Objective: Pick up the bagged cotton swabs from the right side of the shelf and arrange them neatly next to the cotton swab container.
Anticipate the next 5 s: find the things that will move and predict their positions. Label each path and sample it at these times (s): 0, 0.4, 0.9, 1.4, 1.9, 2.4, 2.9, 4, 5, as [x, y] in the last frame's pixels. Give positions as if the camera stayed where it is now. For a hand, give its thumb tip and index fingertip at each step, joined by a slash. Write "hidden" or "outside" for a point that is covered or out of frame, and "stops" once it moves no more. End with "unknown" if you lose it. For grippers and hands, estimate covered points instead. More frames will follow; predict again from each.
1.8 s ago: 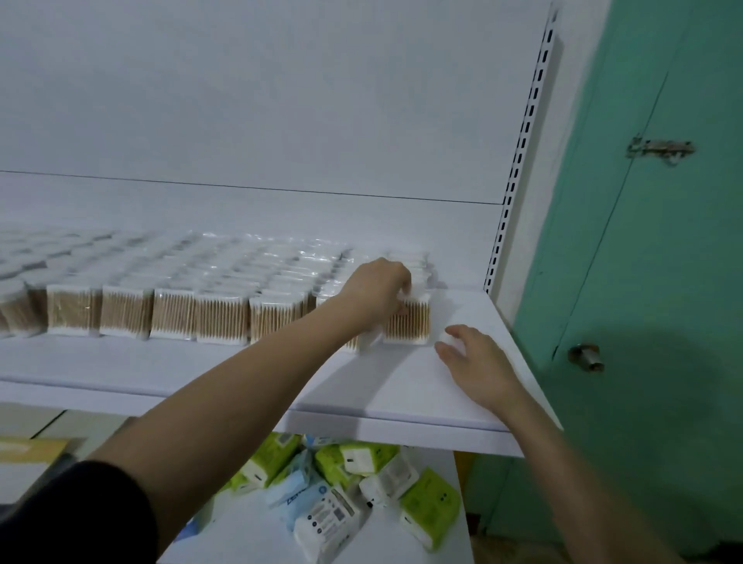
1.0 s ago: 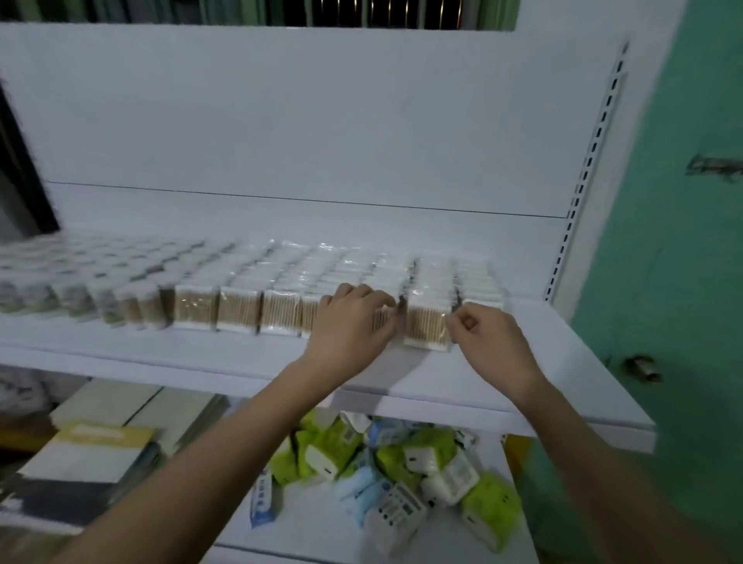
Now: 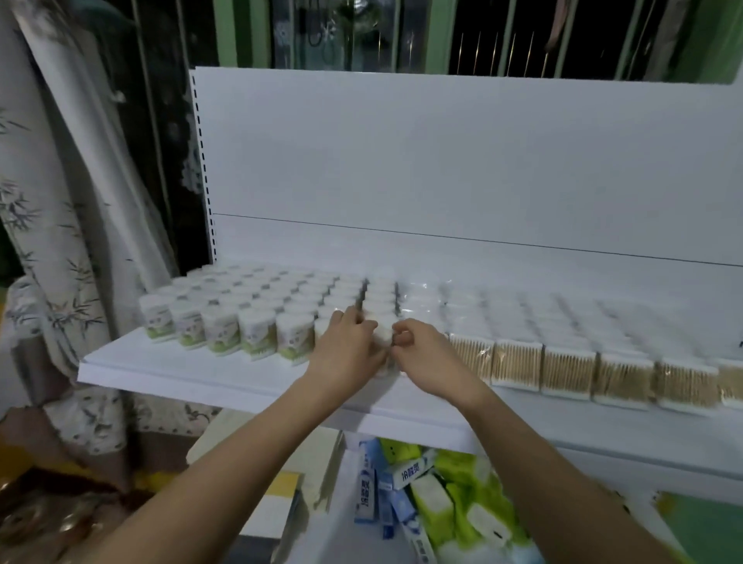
round cotton swab container: [381, 347] [355, 361] [328, 372] [328, 372] [328, 372] [328, 372] [328, 372] [356, 373] [379, 338]
left hand: [381, 340]/[374, 323] [374, 355]/[354, 338] [376, 325]/[369, 302] [389, 320]/[380, 294] [370, 312]/[390, 278] [361, 320]/[374, 297] [370, 332]/[372, 305] [362, 376]/[359, 350] [372, 352]/[368, 329]
right hand: [397, 347]/[388, 332] [382, 357]/[368, 356] [401, 326]/[388, 326] [429, 303]/[415, 300] [390, 317]/[390, 274] [381, 325]/[386, 294] [371, 328]/[382, 305] [359, 395]/[364, 350] [429, 407]/[419, 393]

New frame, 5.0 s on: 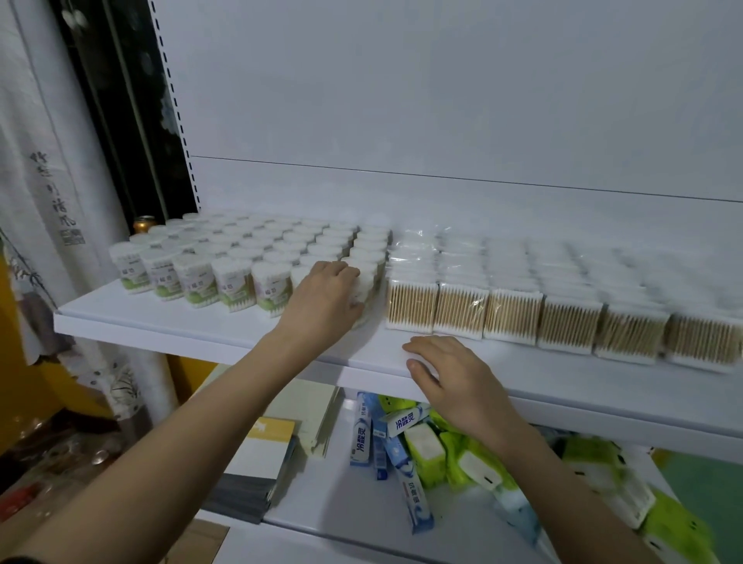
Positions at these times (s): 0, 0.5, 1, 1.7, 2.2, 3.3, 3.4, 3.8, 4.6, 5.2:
round cotton swab container: [362, 287] [357, 296] [356, 298] [347, 289] stops
bag of cotton swabs: [411, 303] [411, 303] [411, 303] [419, 306] [427, 303] [415, 308] [415, 308] [410, 304] [400, 305] [400, 305]
bag of cotton swabs: [461, 310] [461, 310] [461, 310] [461, 310] [461, 310] [461, 310] [461, 310] [461, 310] [473, 313] [510, 308]
left hand: [355, 302]/[351, 277] [358, 293]/[352, 262] [358, 295]/[351, 262] [387, 313]/[402, 294] [410, 294]/[426, 278] [425, 293]/[428, 265] [421, 301]/[427, 269] [400, 292]/[419, 266] [442, 300]/[466, 276] [462, 279]/[499, 273]
right hand: [413, 360]/[405, 346] [413, 360]/[405, 346] [414, 359]/[405, 348] [454, 293]/[446, 292] [449, 285]/[438, 273] [455, 337]/[461, 342] [457, 335]/[463, 341] [463, 329]/[467, 337] [516, 296]/[518, 303] [505, 302]/[488, 289]

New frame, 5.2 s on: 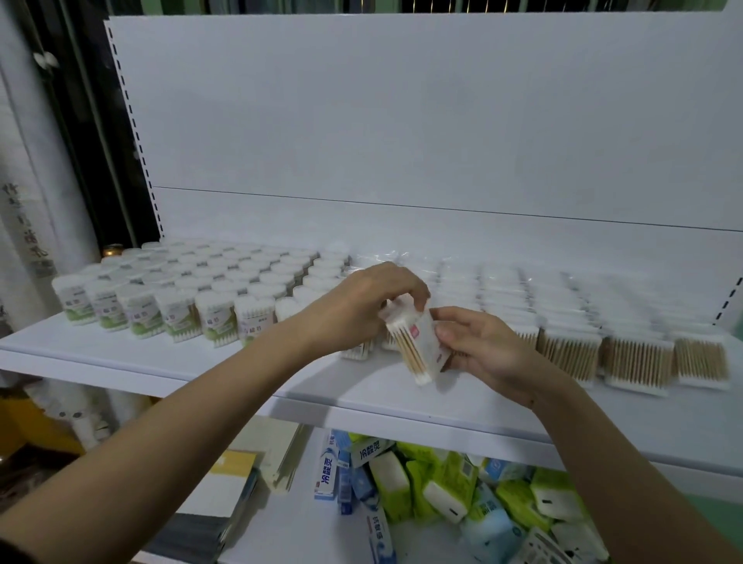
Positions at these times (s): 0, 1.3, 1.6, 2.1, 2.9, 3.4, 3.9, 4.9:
bag of cotton swabs: [416, 340] [393, 337] [408, 337] [439, 336] stops
bag of cotton swabs: [446, 340] [446, 340] [446, 340] [480, 346] [494, 333] [478, 324] [462, 340] [464, 346]
left hand: [391, 308]/[423, 302] [394, 313]/[406, 291] [444, 325]/[449, 296] [446, 325]/[462, 300] [457, 323]/[469, 311] [465, 311]/[460, 290] [454, 324]/[453, 310] [471, 333]/[473, 305]
right hand: [435, 330]/[419, 317] [443, 426]/[446, 375] [438, 424]/[448, 385] [508, 361]/[492, 349] [506, 319]/[493, 314] [480, 336]/[477, 324] [489, 376]/[489, 377] [481, 334]/[480, 343]

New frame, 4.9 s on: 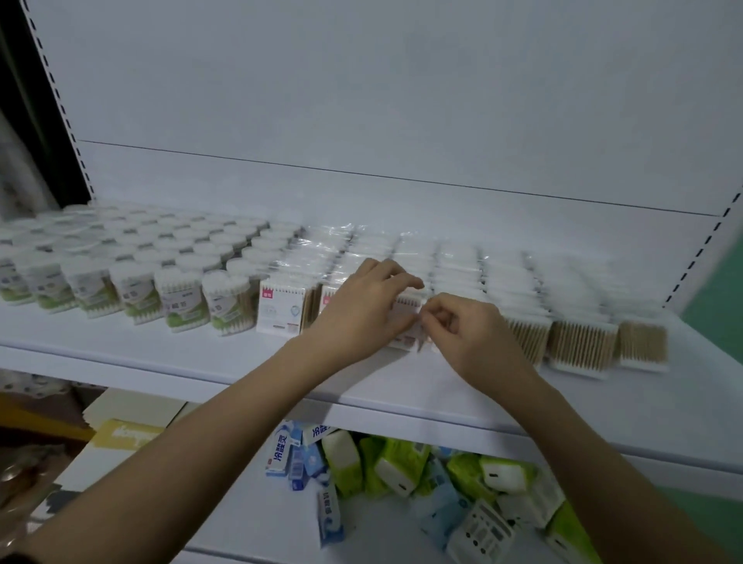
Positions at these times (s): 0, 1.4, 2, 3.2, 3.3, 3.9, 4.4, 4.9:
bag of cotton swabs: hidden [466, 327] [469, 328] [455, 322] [454, 324] [449, 321] [459, 322] [459, 322]
left hand: [414, 312]/[418, 282] [430, 313]/[468, 301] [463, 303]/[466, 281] [301, 323]/[309, 284] [296, 333]/[309, 289] [305, 321]/[311, 290] [458, 307]/[461, 282] [523, 337]/[524, 314]
right hand: [423, 313]/[421, 323] [489, 317]/[472, 305] [478, 339]/[476, 321] [429, 335]/[429, 319] [416, 332]/[421, 320] [412, 331]/[418, 328] [494, 316]/[512, 342] [579, 396]/[574, 396]

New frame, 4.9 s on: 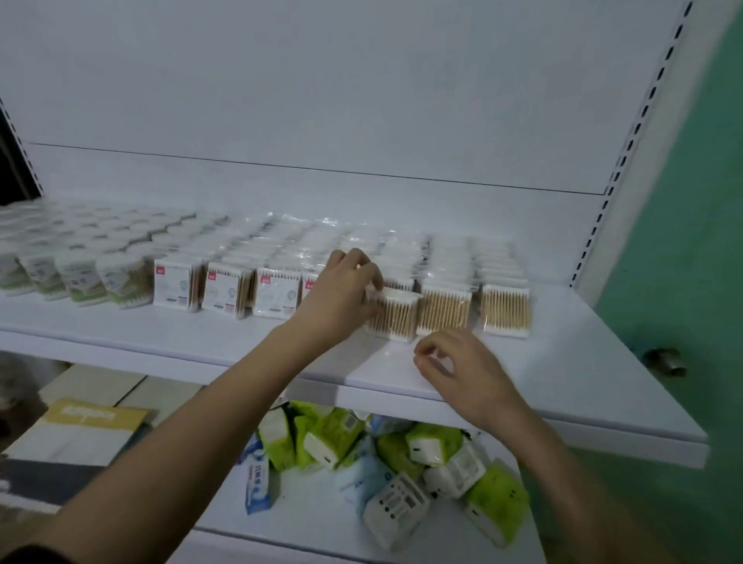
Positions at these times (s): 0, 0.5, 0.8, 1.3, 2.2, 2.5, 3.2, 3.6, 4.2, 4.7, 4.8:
bag of cotton swabs: [392, 314] [386, 336] [401, 355] [422, 334] [396, 309] [402, 310] [386, 355] stops
bag of cotton swabs: [443, 310] [443, 310] [443, 310] [443, 310] [443, 310] [443, 310] [449, 315] [458, 334] [446, 316] stops
left hand: [377, 305]/[379, 285] [355, 325]/[376, 316] [378, 335]/[392, 331] [411, 333]/[415, 292] [385, 313]/[402, 278] [397, 308]/[412, 269] [421, 306]/[452, 287] [431, 309]/[462, 308] [432, 305]/[440, 287] [434, 302]/[442, 294] [416, 320]/[422, 314]
right hand: [416, 355]/[413, 356] [425, 344]/[423, 363] [425, 335]/[411, 321] [426, 344]/[430, 326] [475, 367]/[466, 335] [475, 367]/[466, 337] [503, 343]/[495, 327] [477, 316]/[467, 299] [456, 318]/[465, 314] [477, 315]/[487, 317] [463, 324]/[467, 327]

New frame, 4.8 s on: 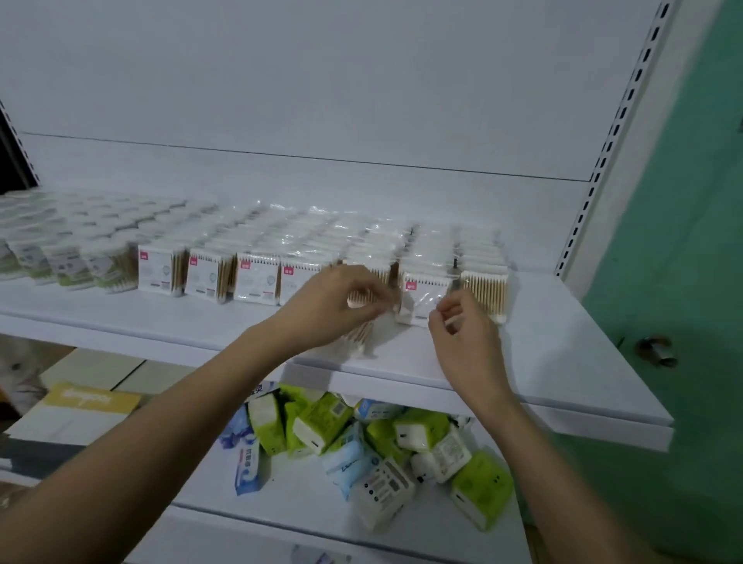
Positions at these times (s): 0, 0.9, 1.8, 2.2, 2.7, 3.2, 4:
bag of cotton swabs: [354, 336] [351, 299] [359, 290] stops
bag of cotton swabs: [485, 294] [485, 294] [485, 294] [482, 296] [487, 308] [510, 293] [487, 294]
left hand: [385, 304]/[391, 298] [352, 285]/[356, 266] [377, 274]/[389, 239] [470, 281]/[486, 256] [487, 300]/[504, 274] [511, 259]/[537, 241] [476, 265]/[497, 244]
right hand: [433, 309]/[437, 311] [373, 304]/[374, 288] [435, 294]/[434, 292] [536, 300]/[535, 302] [552, 308]/[546, 304] [533, 296]/[518, 291] [496, 297]/[505, 293]

